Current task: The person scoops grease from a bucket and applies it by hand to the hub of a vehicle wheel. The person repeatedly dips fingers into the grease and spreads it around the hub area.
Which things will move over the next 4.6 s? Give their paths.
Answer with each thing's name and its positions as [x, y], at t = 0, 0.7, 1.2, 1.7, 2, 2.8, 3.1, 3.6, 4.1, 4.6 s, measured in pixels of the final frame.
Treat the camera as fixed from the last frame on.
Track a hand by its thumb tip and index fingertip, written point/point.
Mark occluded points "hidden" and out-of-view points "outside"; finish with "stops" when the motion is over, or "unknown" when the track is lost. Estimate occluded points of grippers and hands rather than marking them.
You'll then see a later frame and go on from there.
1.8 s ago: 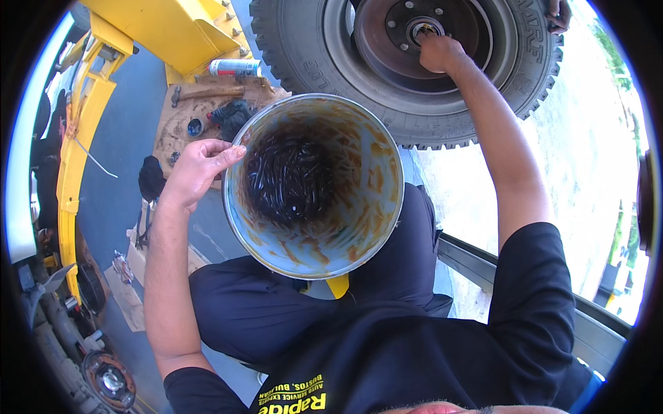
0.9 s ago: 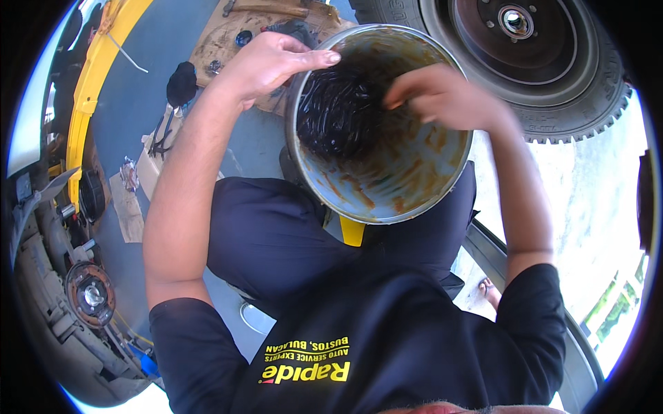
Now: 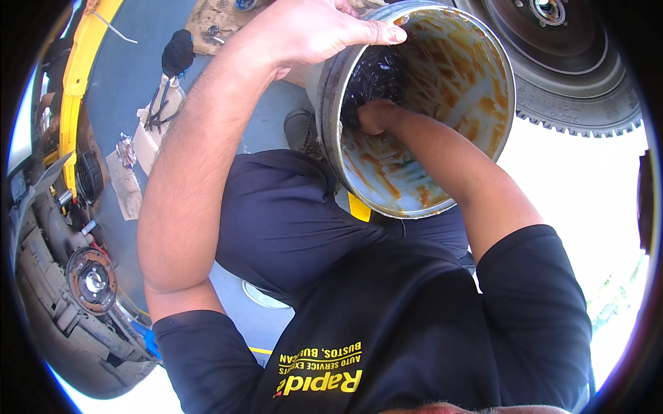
grease bucket: [412, 109] [400, 84] [392, 61] [395, 60] [392, 61] [399, 64] stops
left hand: [407, 37]/[356, 47] [332, 2]/[313, 16] outside/[289, 12] outside/[292, 15] outside/[311, 7] outside/[302, 12] [322, 1]/[301, 14] outside/[307, 10] outside/[309, 12] outside/[310, 14]
right hand: [372, 128]/[369, 124] [530, 87]/[494, 41] [546, 31]/[552, 15] [536, 16]/[538, 5] [556, 24]/[552, 20] [563, 65]/[552, 32] [566, 62]/[561, 23] [541, 41]/[548, 17] [553, 38]/[549, 17] [549, 27]/[545, 22]

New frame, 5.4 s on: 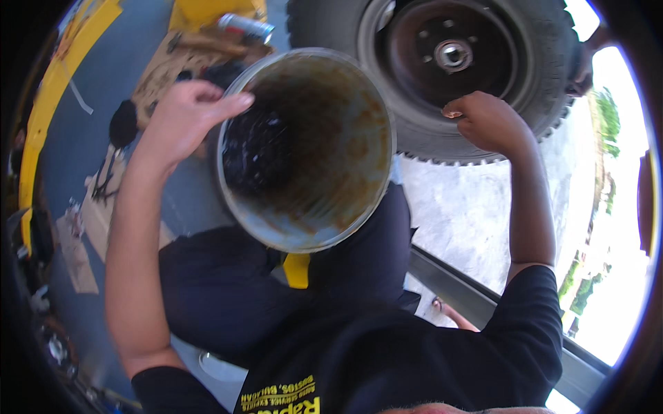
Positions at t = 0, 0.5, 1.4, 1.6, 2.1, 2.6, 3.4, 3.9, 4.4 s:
grease bucket: [306, 150] [305, 167] [307, 167] [317, 161] [319, 156] [316, 159] [310, 161] stops
left hand: [247, 100]/[229, 107] [274, 124]/[244, 122] [275, 112]/[253, 107] [289, 117]/[259, 107] [267, 102]/[253, 103] [267, 108]/[253, 107] [271, 114]/[252, 109] [270, 114]/[251, 111] [282, 111]/[260, 106]
right hand: [468, 119]/[451, 112] [272, 169]/[254, 158] [280, 170]/[272, 176] [311, 148]/[285, 148] [473, 91]/[469, 65] [457, 71]/[451, 53] [468, 75]/[467, 71] [462, 69]/[454, 56] [459, 69]/[456, 63]

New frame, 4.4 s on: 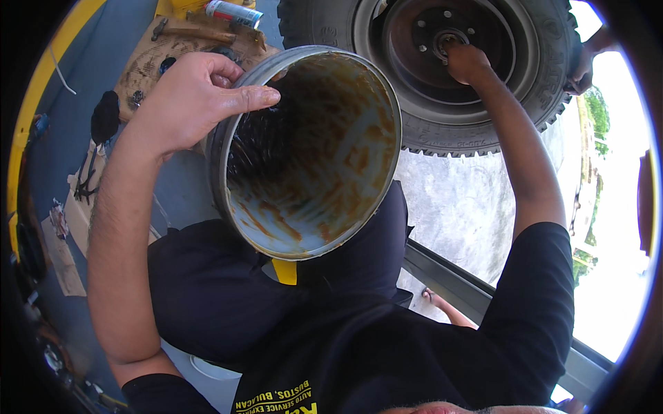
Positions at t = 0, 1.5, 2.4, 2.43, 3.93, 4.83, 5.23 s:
grease bucket: [305, 152] [301, 151] [274, 156] [271, 153] [213, 155] [75, 332] [52, 308]
left hand: [274, 97]/[248, 93] [271, 99]/[241, 93] [193, 114]/[188, 116] [185, 122]/[182, 123] [189, 193]/[163, 193] [94, 381]/[104, 384] unknown
right hand: [454, 59]/[451, 54] [466, 72]/[458, 61] [458, 76]/[437, 59] [452, 76]/[430, 57] [497, 163]/[454, 117] unknown

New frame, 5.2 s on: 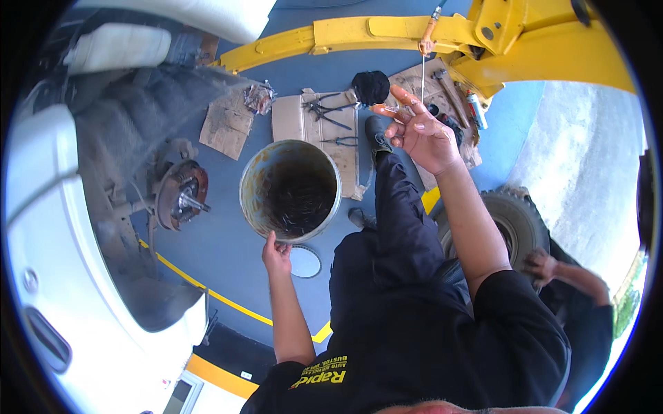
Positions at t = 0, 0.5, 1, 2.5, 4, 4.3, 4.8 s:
grease bucket: [290, 191] [287, 155] [292, 153] [307, 144] [316, 155] stops
left hand: [271, 231]/[275, 232] [265, 199]/[270, 199] [258, 181]/[262, 184] [273, 177]/[274, 179] [296, 193]/[295, 195] [296, 193]/[295, 195] [295, 186]/[295, 189]
right hand: [421, 126]/[393, 90] [421, 83]/[409, 68] [408, 92]/[400, 75] [380, 27]/[372, 11] [291, 17]/[287, 11] [287, 22]/[281, 14] [291, 24]/[279, 16]

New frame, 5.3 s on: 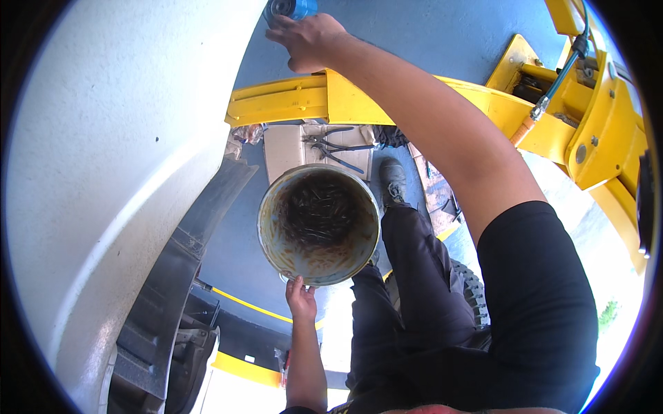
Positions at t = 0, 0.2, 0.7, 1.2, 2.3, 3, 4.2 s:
right hand: [298, 56]/[270, 32] [307, 51]/[279, 27] [286, 34]/[271, 5] [289, 54]/[263, 31] [286, 51]/[270, 22] [279, 53]/[274, 18] [276, 61]/[271, 36]

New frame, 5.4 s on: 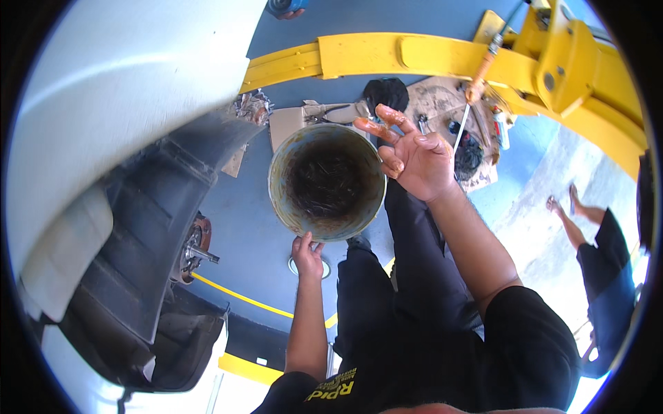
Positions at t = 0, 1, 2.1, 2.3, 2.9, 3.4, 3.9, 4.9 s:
grease bucket: [326, 183] [387, 285] [416, 288] [413, 280] [411, 286] [400, 255] [401, 236] [396, 260]
left hand: [309, 233]/[306, 232] [351, 301]/[341, 292] [415, 286]/[403, 276] [406, 279]/[395, 270] [399, 284]/[391, 273] [392, 254]/[390, 243] [403, 235]/[400, 214] [415, 258]/[414, 243]
right hand: [424, 137]/[379, 107] [418, 333]/[424, 310] [384, 318]/[389, 304] [376, 319]/[383, 304] [396, 319]/[405, 311] [378, 322]/[387, 316] [351, 317]/[358, 313] [398, 230]/[398, 221]

